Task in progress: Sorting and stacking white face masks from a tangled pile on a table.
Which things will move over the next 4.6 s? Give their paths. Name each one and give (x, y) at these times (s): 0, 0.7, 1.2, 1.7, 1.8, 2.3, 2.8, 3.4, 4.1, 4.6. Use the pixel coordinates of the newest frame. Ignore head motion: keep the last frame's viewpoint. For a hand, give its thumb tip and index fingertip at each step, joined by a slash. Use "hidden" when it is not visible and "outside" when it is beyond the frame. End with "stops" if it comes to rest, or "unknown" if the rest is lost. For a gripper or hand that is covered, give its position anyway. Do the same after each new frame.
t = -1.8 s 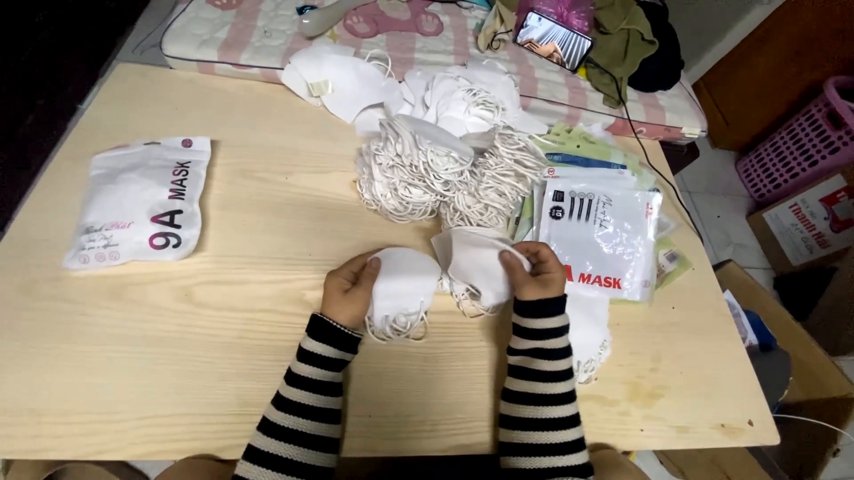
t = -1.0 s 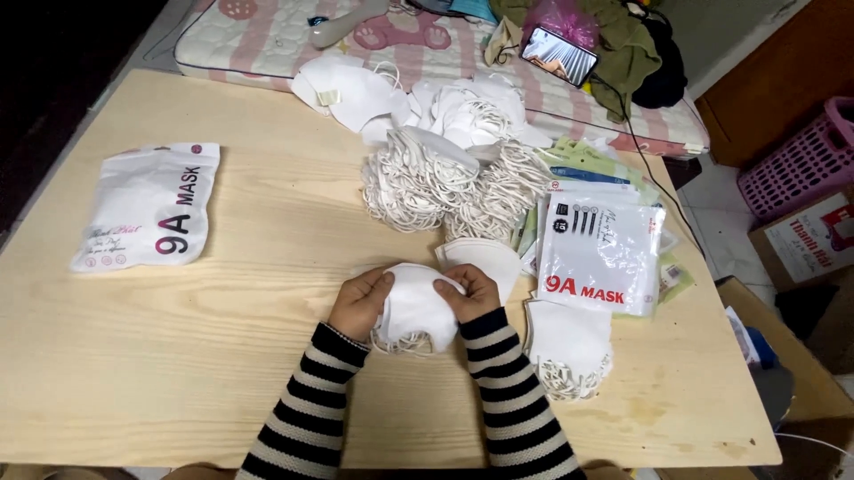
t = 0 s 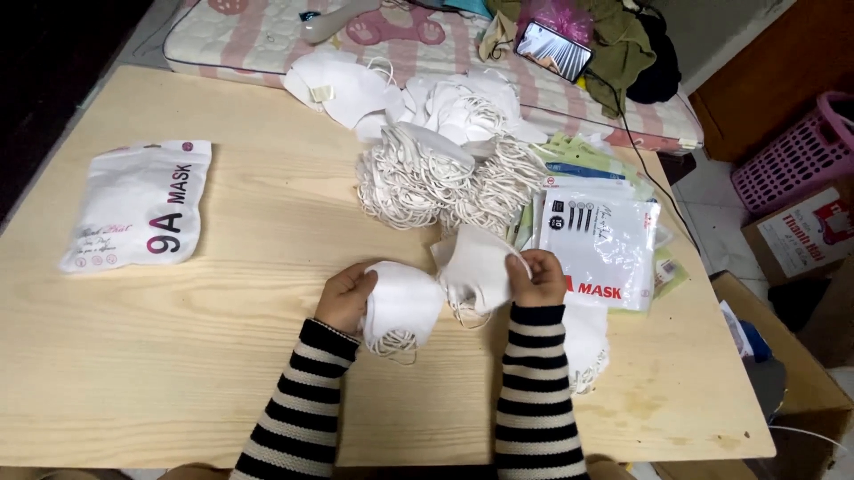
white face mask: (480, 268) (407, 299) hidden hidden hidden hidden hidden hidden hidden hidden
white face mask: hidden hidden (466, 270) (466, 271) (467, 269) (420, 291) hidden hidden hidden hidden
white face mask: hidden hidden hidden hidden hidden hidden (459, 264) (466, 269) (486, 272) (403, 290)
right hand: (512, 253)/(524, 252) (432, 277)/(441, 276) (482, 273)/(502, 249) (485, 267)/(499, 258) (490, 261)/(498, 260) (442, 274)/(451, 268) (467, 259)/(481, 248) (486, 258)/(495, 254) (510, 253)/(517, 251) (440, 270)/(448, 271)

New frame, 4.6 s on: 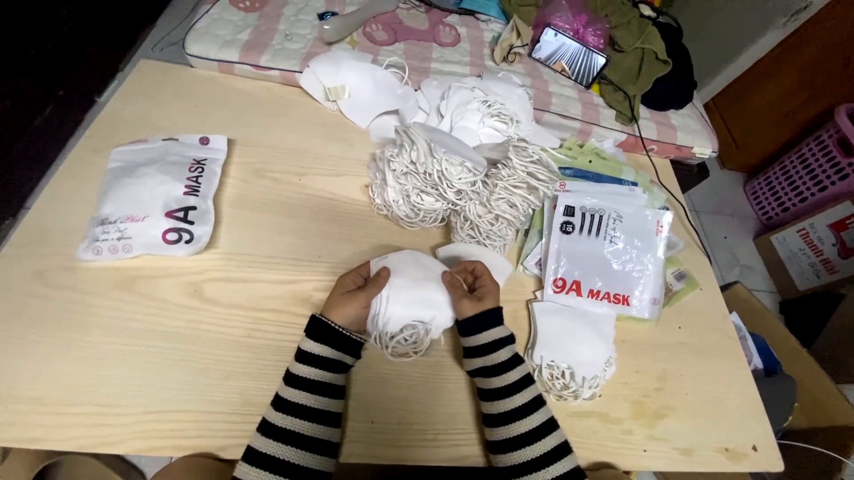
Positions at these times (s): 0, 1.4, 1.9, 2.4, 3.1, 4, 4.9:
stack of white face masks: (410, 301) (406, 297) (398, 303) (409, 304) (410, 301) (406, 293) (395, 287)
white face mask: (475, 260) (471, 270) (446, 281) (413, 294) hidden hidden hidden
left hand: (392, 265)/(399, 262) (380, 269)/(385, 247) (386, 264)/(390, 263) (384, 258)/(396, 266) (386, 269)/(390, 268) (373, 251)/(383, 249) (359, 257)/(363, 252)
right hand: (449, 271)/(457, 272) (491, 262)/(500, 258) (472, 265)/(481, 254) (441, 275)/(446, 264) (450, 271)/(453, 270) (449, 270)/(453, 265) (481, 270)/(496, 238)

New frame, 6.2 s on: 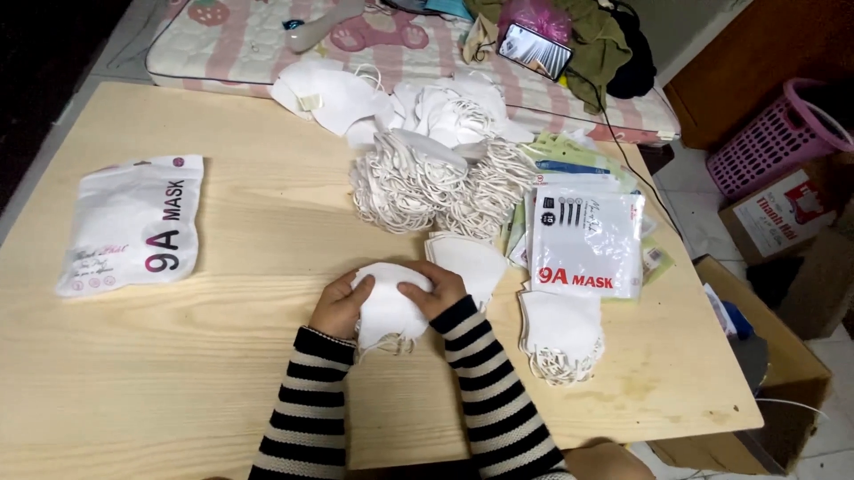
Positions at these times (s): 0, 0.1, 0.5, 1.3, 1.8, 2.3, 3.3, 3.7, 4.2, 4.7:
white face mask: hidden hidden (459, 267) (469, 271) (395, 309) hidden hidden hidden hidden hidden
white face mask: hidden hidden hidden hidden hidden hidden hidden (455, 270) (456, 276) (397, 309)
left hand: (372, 273)/(379, 270) (367, 273)/(374, 269) (358, 277)/(361, 269) (349, 278)/(344, 272) (368, 274)/(380, 267) (366, 277)/(373, 269) (376, 283)/(379, 268) (369, 281)/(373, 268) (361, 277)/(363, 264) (375, 281)/(377, 265)
right hand: (397, 285)/(403, 265) (422, 269)/(425, 256) (463, 274)/(480, 247) (495, 260)/(501, 258) (407, 285)/(413, 275) (461, 279)/(483, 248) (412, 287)/(419, 280) (466, 277)/(482, 252) (484, 260)/(494, 258) (417, 289)/(424, 285)

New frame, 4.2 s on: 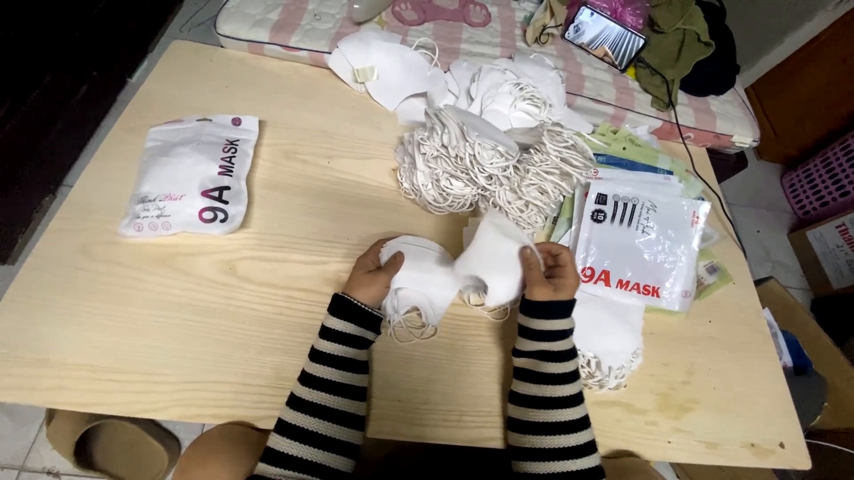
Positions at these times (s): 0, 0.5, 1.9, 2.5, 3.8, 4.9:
white face mask: (494, 259) (430, 285) hidden hidden hidden hidden
left hand: (398, 249)/(401, 237) (412, 254)/(415, 239) stops
right hand: (526, 246)/(536, 245) (452, 268)/(460, 265) (445, 274)/(456, 273) (505, 263)/(531, 242) (504, 262)/(532, 234) (458, 263)/(457, 255)

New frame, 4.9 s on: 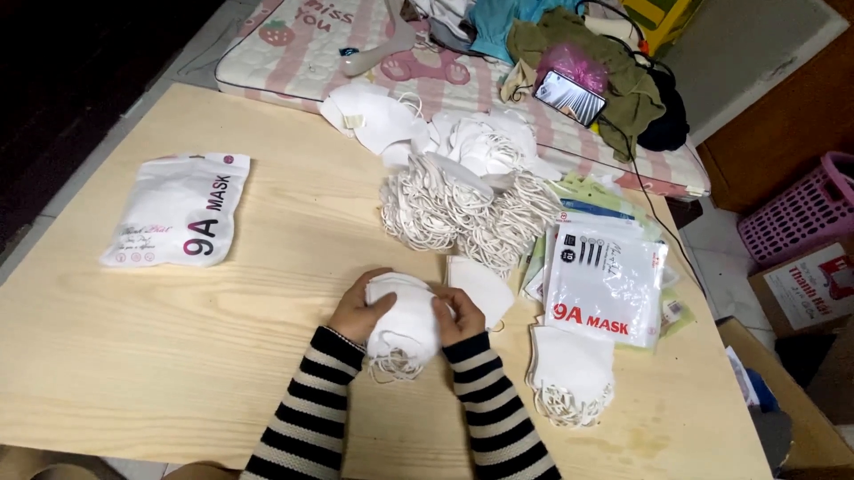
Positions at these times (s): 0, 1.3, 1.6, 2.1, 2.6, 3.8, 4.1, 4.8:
stack of white face masks: (402, 321) (408, 310) (412, 305) (408, 319) (419, 329) (386, 330) stops
left hand: (394, 292)/(389, 269) (373, 269)/(392, 265) (358, 267)/(382, 254) (398, 281)/(415, 294) (405, 316)/(415, 302) (368, 268)/(387, 282) (373, 278)/(403, 288) (383, 277)/(404, 288)
right hand: (439, 299)/(438, 291) (411, 327)/(415, 301) (404, 331)/(414, 308) (411, 329)/(414, 298) (429, 329)/(442, 289) (410, 337)/(408, 320) (410, 327)/(398, 319) (413, 330)/(406, 305)

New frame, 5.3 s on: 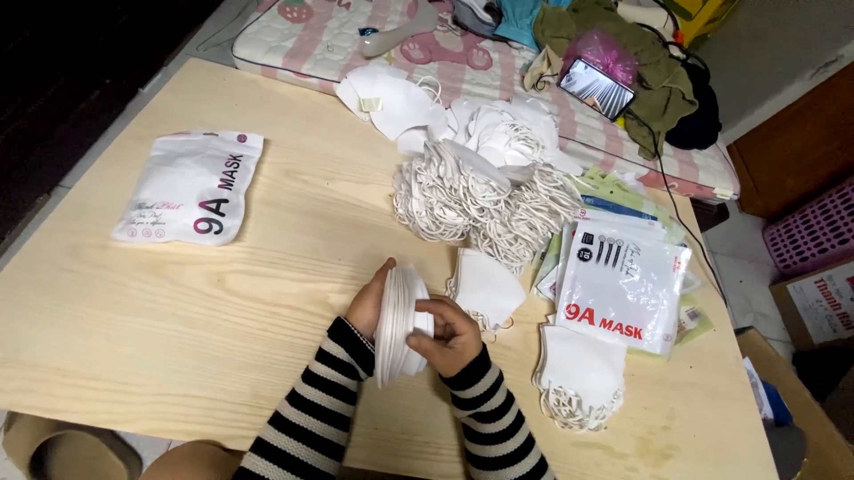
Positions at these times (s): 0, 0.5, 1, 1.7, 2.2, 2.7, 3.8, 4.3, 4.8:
stack of white face masks: (402, 321) (405, 324) (404, 324) (407, 324) (406, 322) (407, 324) (425, 292) (415, 278) (419, 288)
left hand: (395, 260)/(405, 276) (400, 262)/(403, 276) (400, 261)/(403, 274) (402, 258)/(406, 273) (401, 258)/(405, 275) (397, 262)/(404, 277) (388, 258)/(373, 244) (405, 299)/(399, 266) (424, 307)/(411, 267)
right hand: (412, 336)/(419, 305) (418, 323)/(419, 302) (412, 326)/(419, 298) (415, 324)/(418, 298) (410, 326)/(417, 293) (415, 325)/(420, 294) (449, 299)/(469, 274) (424, 312)/(455, 262) (423, 308)/(454, 265)

